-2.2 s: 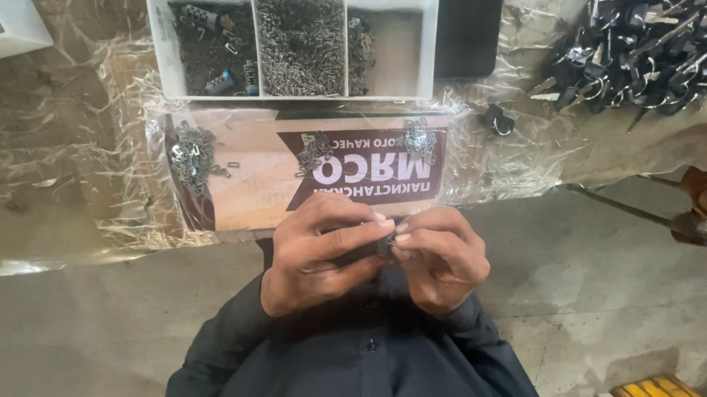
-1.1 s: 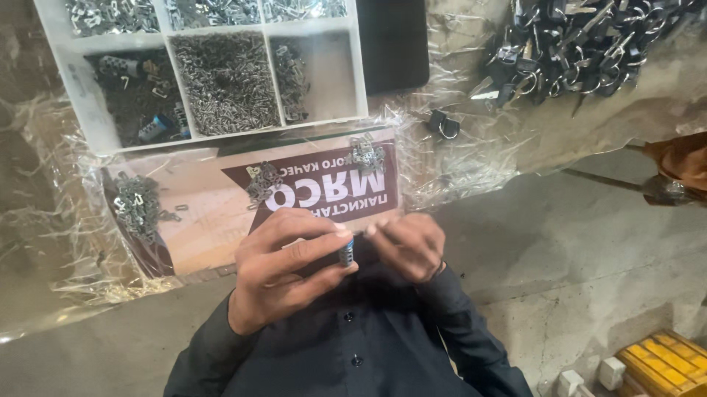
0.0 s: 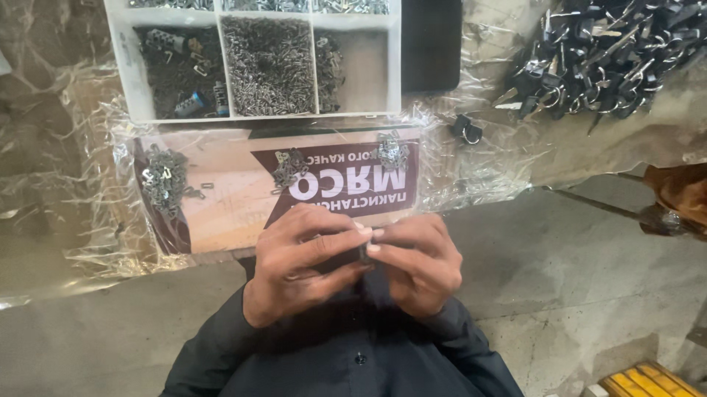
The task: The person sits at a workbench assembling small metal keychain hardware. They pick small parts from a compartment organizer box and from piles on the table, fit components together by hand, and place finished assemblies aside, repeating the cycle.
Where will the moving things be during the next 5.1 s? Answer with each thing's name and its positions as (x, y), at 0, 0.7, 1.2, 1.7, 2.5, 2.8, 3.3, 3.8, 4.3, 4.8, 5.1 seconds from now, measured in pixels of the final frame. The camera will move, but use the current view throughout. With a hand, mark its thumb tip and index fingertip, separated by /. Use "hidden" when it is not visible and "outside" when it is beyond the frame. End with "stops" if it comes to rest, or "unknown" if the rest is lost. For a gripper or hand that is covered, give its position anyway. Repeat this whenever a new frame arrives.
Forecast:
blue-capped lock cylinder: (366, 249) (247, 243) (313, 256) (340, 257) (337, 247) (338, 240) (156, 271) (312, 255) (329, 252) (354, 257) (351, 245)
left hand: (367, 263)/(363, 233) (268, 257)/(231, 227) (320, 270)/(304, 240) (342, 270)/(332, 238) (341, 261)/(330, 230) (339, 261)/(332, 234) (189, 280)/(130, 267) (318, 271)/(299, 241) (335, 267)/(318, 233) (355, 268)/(348, 244) (356, 262)/(347, 230)
right hand: (378, 250)/(377, 245) (297, 229)/(308, 173) (352, 261)/(353, 255) (359, 278)/(361, 276) (350, 243)/(355, 242) (357, 241)/(358, 215) (221, 239)/(212, 185) (350, 233)/(354, 229) (344, 248)/(353, 247) (369, 232)/(374, 210) (373, 220)/(412, 169)

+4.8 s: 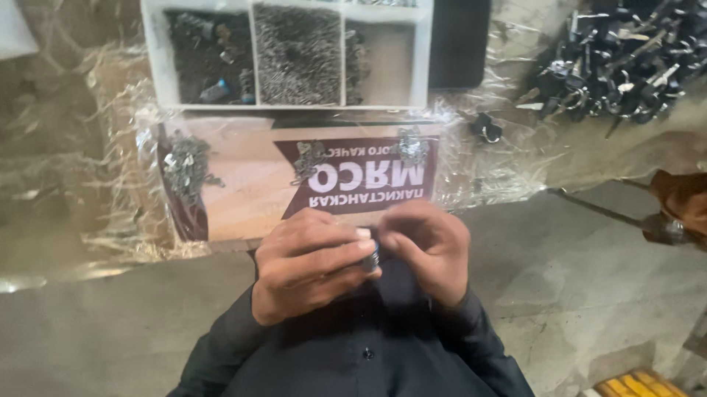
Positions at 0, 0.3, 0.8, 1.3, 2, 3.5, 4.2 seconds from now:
blue-capped lock cylinder: (371, 256) (369, 244) (382, 247) (391, 248) (389, 245) (377, 243) (380, 225)
left hand: (371, 268)/(366, 242) (373, 261)/(366, 228) (383, 266)/(381, 230) (391, 264)/(389, 234) (378, 257)/(386, 231) (379, 258)/(371, 226) (367, 238)/(379, 217)
right hand: (385, 233)/(390, 211) (387, 221)/(429, 172) (381, 230)/(427, 169) (411, 250)/(416, 240) (399, 250)/(397, 250) (385, 248)/(393, 241) (404, 236)/(409, 214)

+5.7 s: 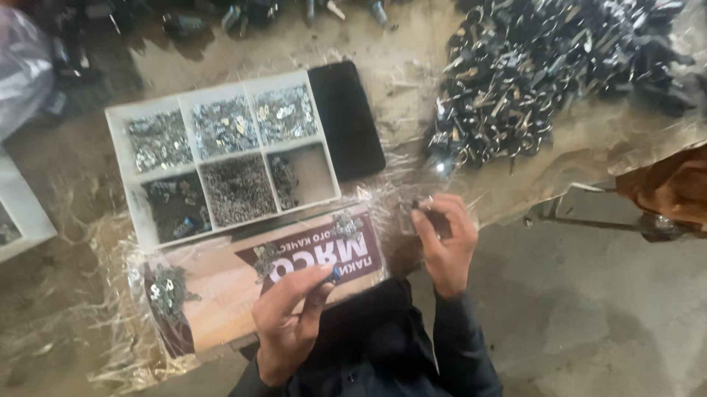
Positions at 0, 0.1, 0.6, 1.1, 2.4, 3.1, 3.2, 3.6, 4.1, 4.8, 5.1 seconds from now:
black-headed keys on ring: (431, 215) (444, 217) (394, 259) (364, 269) hidden hidden hidden hidden hidden hidden hidden
black-headed keys on ring: hidden hidden hidden hidden hidden hidden hidden (484, 20) (427, 163) (413, 189) (407, 196)
left hand: (327, 283)/(323, 270) (328, 281)/(323, 268) (335, 289)/(331, 274) (334, 289)/(330, 274) (290, 280)/(280, 266) outside outside outside (284, 280)/(285, 269) (195, 206)/(194, 196) (195, 216)/(203, 205)
right hand: (418, 214)/(424, 207) (433, 215)/(440, 209) (389, 268)/(405, 261) (362, 278)/(374, 273) (434, 99)/(462, 68) (472, 46)/(487, 26) (460, 53)/(474, 29) (467, 25)/(480, 18) (429, 153)/(429, 137) (413, 188)/(421, 174) (355, 243)/(356, 232)

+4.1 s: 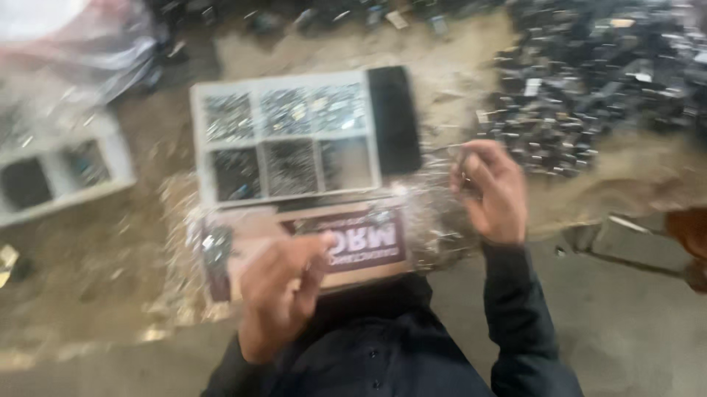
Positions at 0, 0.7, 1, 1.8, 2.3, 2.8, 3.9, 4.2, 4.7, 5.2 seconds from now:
black-headed keys on ring: (464, 171) (447, 194) (441, 199) stops
blue-capped lock cylinder: hidden hidden hidden (308, 220) (298, 195) (282, 171) (290, 176) (283, 172) (285, 175) (281, 177)
left hand: (320, 254)/(323, 244) (249, 181)/(249, 172) (247, 190)/(255, 181) (300, 236)/(281, 211) (294, 207)/(279, 172) (284, 183)/(268, 151) (290, 187)/(274, 161) (284, 186)/(263, 158) (288, 190)/(264, 163) (288, 185)/(266, 162)
right hand: (467, 162)/(469, 147) (446, 193)/(457, 181) (385, 235)/(387, 225) (325, 230)/(321, 211) (303, 193)/(295, 169) (300, 154)/(297, 144) (297, 170)/(299, 163) (295, 162)/(295, 152) (297, 168)/(298, 173) (299, 179)/(299, 175)

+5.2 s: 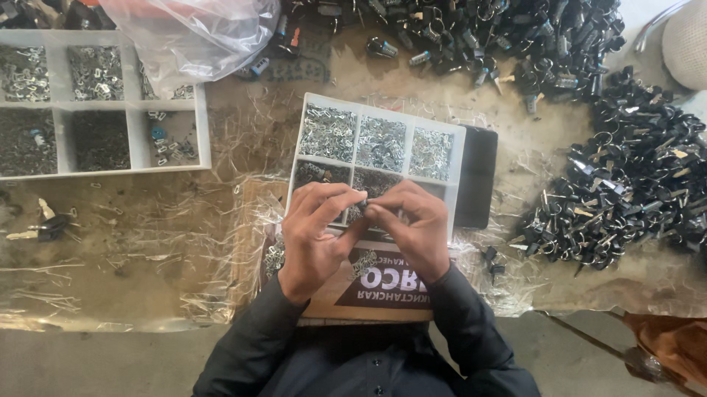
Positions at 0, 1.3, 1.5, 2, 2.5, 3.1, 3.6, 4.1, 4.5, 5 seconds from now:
right hand: (373, 210)/(373, 205) (380, 208)/(376, 206) (378, 212)/(375, 207) (379, 187)/(382, 181) (384, 192)/(387, 192) (381, 190)/(383, 180) (376, 204)/(374, 201) (382, 191)/(387, 184) (386, 190)/(387, 184) (374, 203)/(375, 197)

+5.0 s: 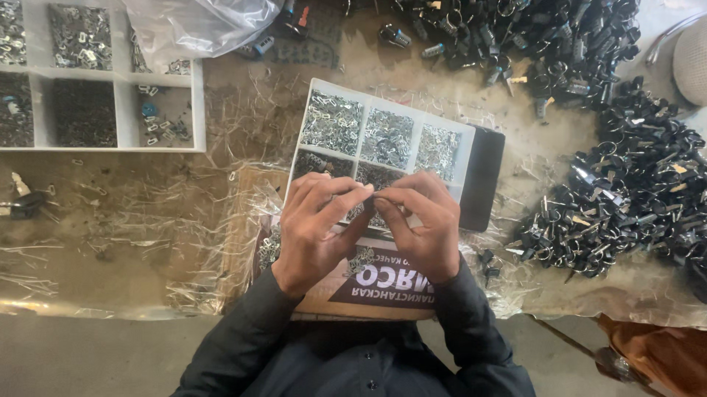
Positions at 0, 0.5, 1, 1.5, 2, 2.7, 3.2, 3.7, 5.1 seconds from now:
blue-capped lock cylinder: (369, 202) (370, 203) (366, 201) (367, 202) (367, 207) (363, 207) (347, 213) (385, 361) (395, 334)
left hand: (367, 210)/(367, 188) (365, 215)/(367, 189) (367, 212)/(362, 187) (363, 210)/(367, 188) (371, 217)/(360, 194) (370, 219)/(356, 194) (358, 224)/(337, 198) (386, 371)/(384, 348) (395, 345)/(395, 320)
right hand: (378, 201)/(380, 195) (381, 195)/(386, 190) (385, 199)/(387, 192) (375, 208)/(378, 200) (378, 207)/(378, 209) (397, 264)/(419, 239) outside (390, 367)/(385, 344) (374, 323)/(396, 287)

